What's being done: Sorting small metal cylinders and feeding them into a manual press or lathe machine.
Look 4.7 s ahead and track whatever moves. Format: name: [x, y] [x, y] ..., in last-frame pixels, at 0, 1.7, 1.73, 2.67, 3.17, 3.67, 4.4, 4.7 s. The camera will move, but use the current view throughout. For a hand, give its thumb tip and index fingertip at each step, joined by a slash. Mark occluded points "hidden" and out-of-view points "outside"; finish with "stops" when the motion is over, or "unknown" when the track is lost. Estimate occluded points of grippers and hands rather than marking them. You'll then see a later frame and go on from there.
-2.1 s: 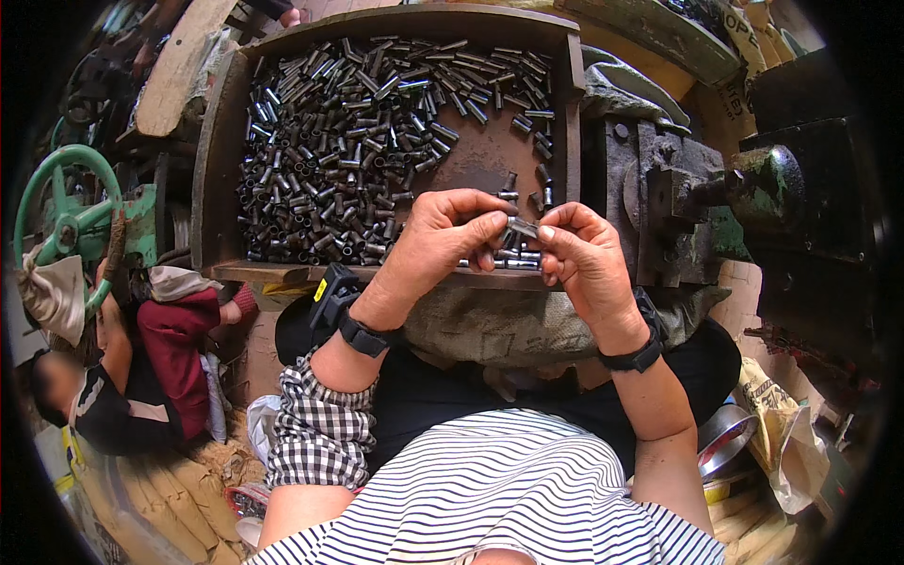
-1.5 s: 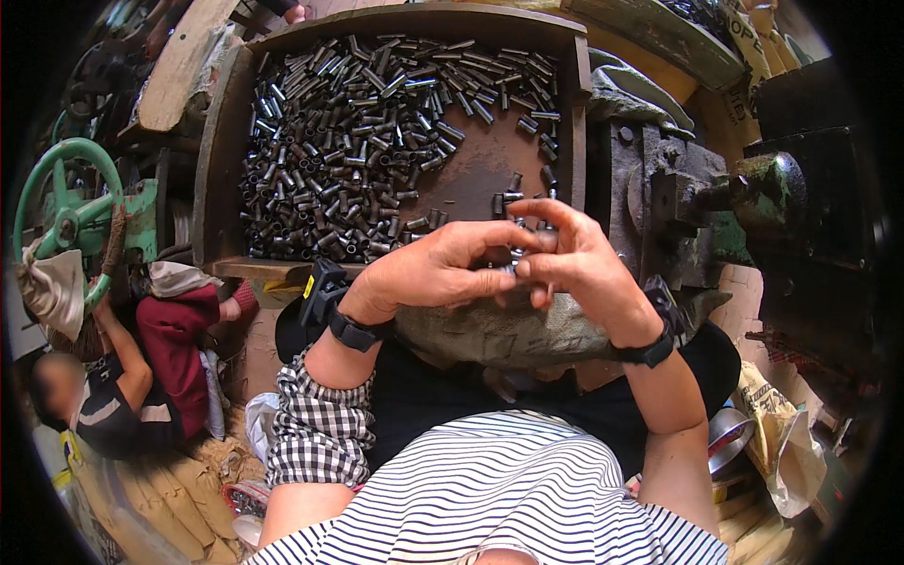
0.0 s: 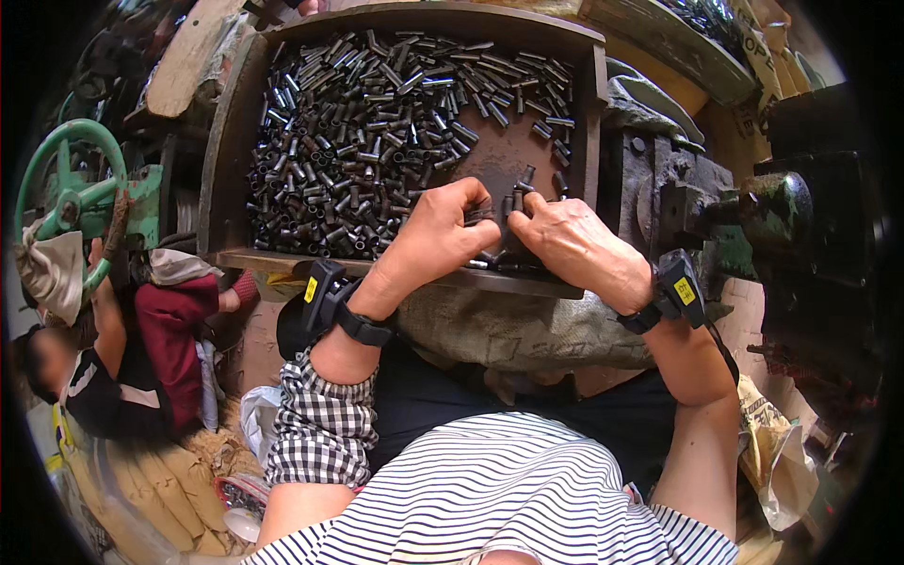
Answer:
red plaid cloth: hidden hidden hidden [822, 361] [846, 365] hidden hidden hidden
small metal cylinder: [480, 216] [496, 198] [495, 201] [639, 190] [656, 199] [658, 200] hidden hidden
left hand: [485, 222]/[483, 211] [511, 194]/[515, 203] [514, 199]/[518, 207] [628, 187]/[621, 184] [643, 191]/[637, 191] [661, 203]/[656, 197] stops
right hand: [535, 233]/[532, 224] [539, 195]/[543, 210] [540, 197]/[544, 215] [828, 372]/[841, 366] unknown

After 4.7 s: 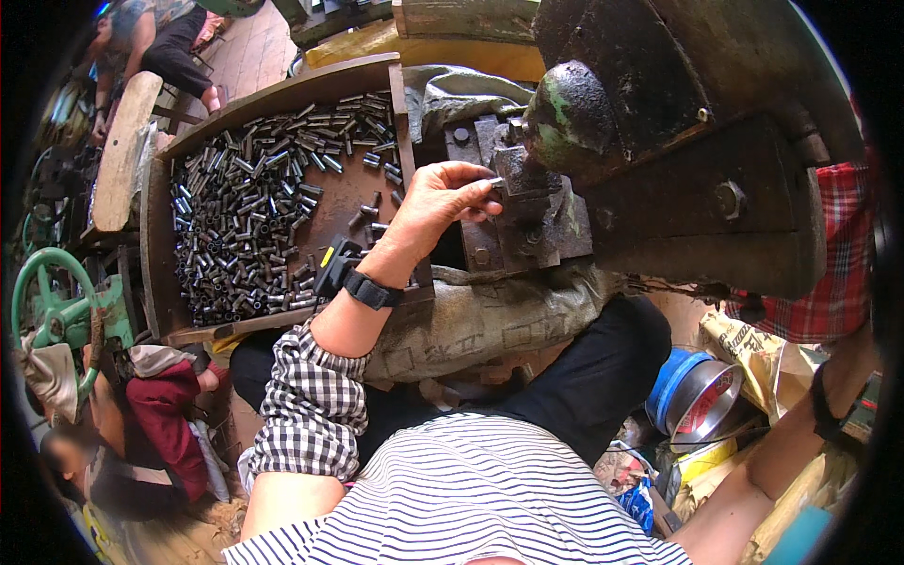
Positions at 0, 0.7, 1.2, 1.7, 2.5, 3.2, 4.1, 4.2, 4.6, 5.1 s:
small metal cylinder: [496, 182] [371, 210] hidden hidden hidden hidden hidden hidden hidden hidden
small metal cylinder: hidden hidden hidden hidden [363, 207] [389, 241] [404, 243] [398, 241] [387, 240] [390, 245]
left hand: [487, 183]/[491, 177] [382, 217]/[373, 201] [374, 255]/[379, 239] [378, 256]/[381, 250] [329, 230]/[321, 229] [374, 240]/[373, 235] [364, 240]/[377, 230] [363, 238]/[374, 229] [368, 239]/[379, 233] [372, 248]/[381, 241]

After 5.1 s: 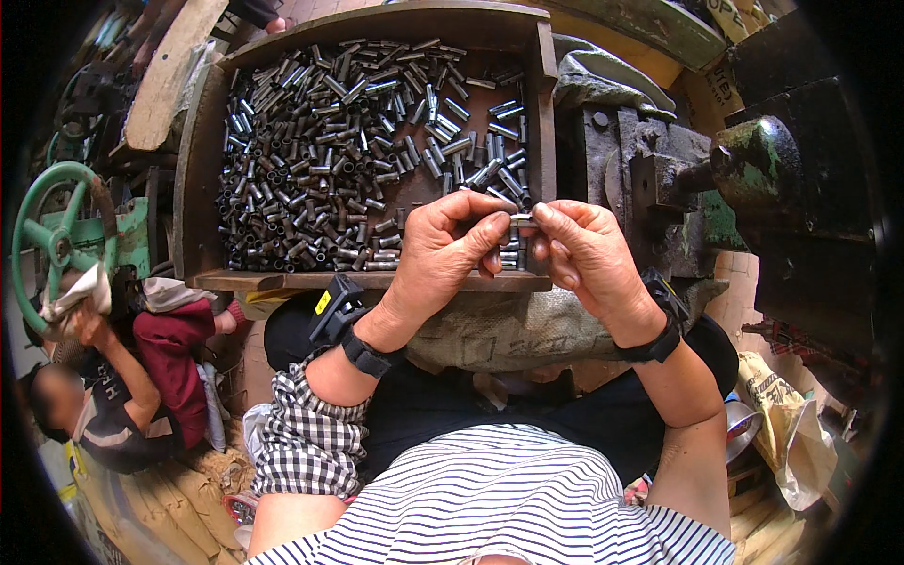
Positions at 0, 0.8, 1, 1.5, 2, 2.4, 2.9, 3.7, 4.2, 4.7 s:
hollow metal sleeve: hidden hidden hidden hidden hidden [473, 207] [472, 196] [486, 215] [509, 236] [509, 229]
left hand: [502, 218]/[508, 213] [538, 283]/[536, 245] [491, 224]/[490, 190] [461, 224]/[463, 202] [458, 222]/[447, 211] [485, 227]/[484, 219] [490, 208]/[501, 203] [512, 221]/[514, 214] [524, 239]/[528, 206] [533, 243]/[544, 204]
right hand: [549, 209]/[534, 222] [533, 242]/[546, 269] [516, 197]/[526, 235] [521, 179]/[520, 176] [532, 232]/[541, 212] [525, 240]/[525, 227] [539, 211]/[531, 217] [551, 208]/[551, 213] [554, 222]/[555, 229] [551, 223]/[553, 232]

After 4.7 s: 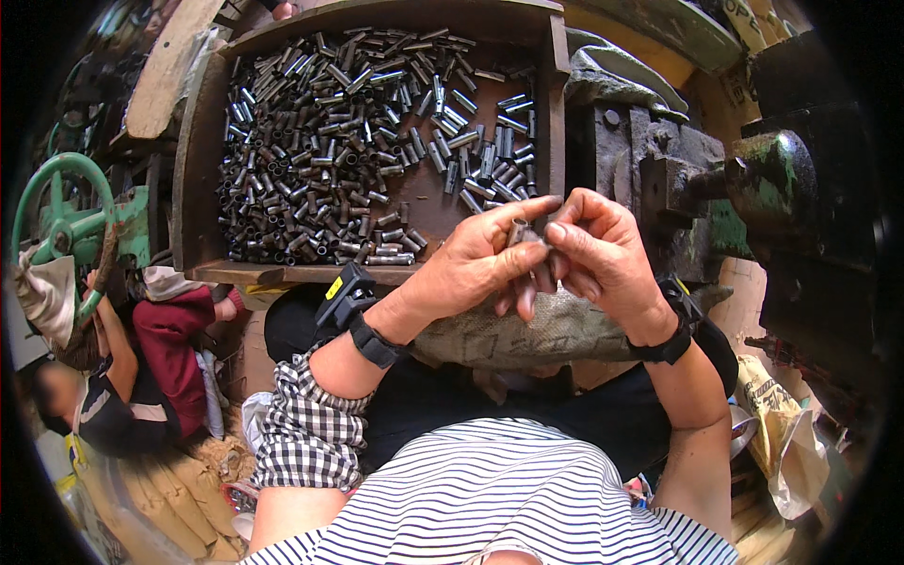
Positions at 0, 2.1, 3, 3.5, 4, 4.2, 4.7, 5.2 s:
red plaid cloth: [802, 353] hidden hidden hidden [820, 386] stops
small metal cylinder: [534, 237] [647, 186] hidden hidden hidden hidden hidden hidden
hollow metal sleeve: [517, 230] hidden [643, 186] [567, 186] [485, 192] hidden hidden hidden
left hand: [541, 247]/[554, 206] [647, 185]/[641, 181] [640, 186]/[640, 177] [645, 185]/[642, 179] [479, 202]/[481, 180] [459, 225]/[468, 203] [457, 242]/[459, 228] [485, 209]/[479, 199]

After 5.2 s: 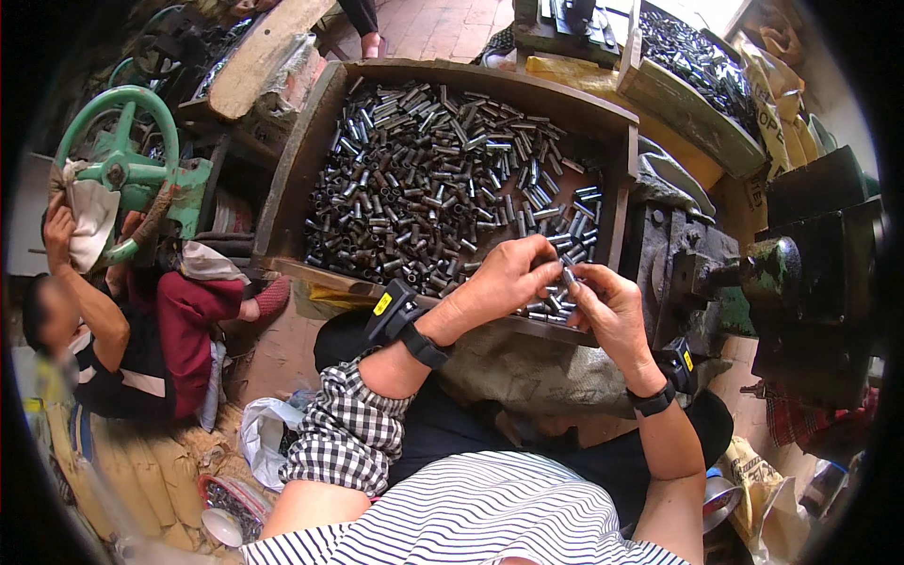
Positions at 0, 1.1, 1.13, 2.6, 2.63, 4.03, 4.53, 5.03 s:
small metal cylinder: [569, 278] [551, 285] [550, 283] [540, 264] [523, 261] hidden hidden hidden
small metal cylinder: hidden hidden hidden hidden hidden [563, 267] [564, 274] [557, 335]
left hand: [557, 272]/[551, 264] [546, 268]/[539, 262] [548, 269]/[541, 262] [488, 210]/[488, 207] [486, 210]/[485, 205] [545, 258]/[550, 258] [551, 265]/[552, 270] [559, 353]/[563, 323]
right hand: [574, 287]/[571, 279] [557, 288]/[551, 294] [557, 288]/[551, 294] [591, 286]/[590, 270] [581, 288]/[578, 275] [587, 262]/[584, 266] [587, 271]/[590, 273] [573, 329]/[576, 326]

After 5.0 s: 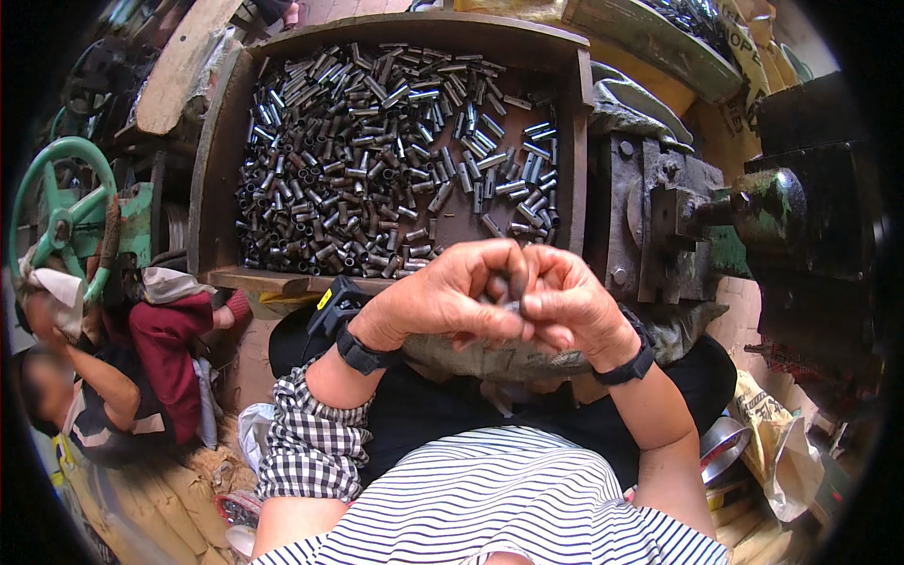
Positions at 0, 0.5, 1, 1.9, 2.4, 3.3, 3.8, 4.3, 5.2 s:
small metal cylinder: hidden hidden hidden [494, 219] [498, 219] [510, 238] hidden hidden hidden
hollow metal sleeve: hidden [420, 190] [431, 194] [452, 202] [453, 203] hidden hidden hidden [439, 211]
left hand: [515, 328]/[518, 289] [423, 196]/[427, 180] [446, 230]/[428, 221] [470, 211]/[480, 206] [473, 212]/[481, 204] [508, 251]/[512, 220] [460, 218]/[462, 178] [425, 232]/[418, 215] [466, 224]/[468, 216]
right hand: [529, 296]/[534, 290] [518, 183]/[513, 174] [522, 189]/[520, 185] [517, 218]/[514, 214] [523, 215]/[518, 215] [526, 232]/[534, 227] [507, 195]/[512, 182] [516, 204]/[513, 190] [521, 225]/[520, 223]

